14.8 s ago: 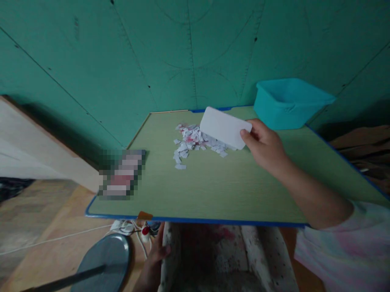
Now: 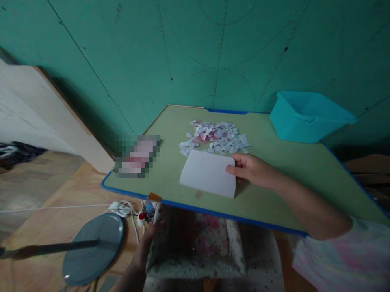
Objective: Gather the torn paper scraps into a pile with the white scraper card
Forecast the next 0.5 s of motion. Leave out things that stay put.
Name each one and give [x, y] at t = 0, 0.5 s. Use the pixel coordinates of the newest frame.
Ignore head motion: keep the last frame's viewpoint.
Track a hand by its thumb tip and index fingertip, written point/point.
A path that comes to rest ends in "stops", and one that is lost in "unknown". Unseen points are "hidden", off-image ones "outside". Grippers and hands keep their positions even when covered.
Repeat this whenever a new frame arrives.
white scraper card: [209, 173] [205, 187]
right hand: [224, 171]/[226, 170] [222, 185]/[225, 185]

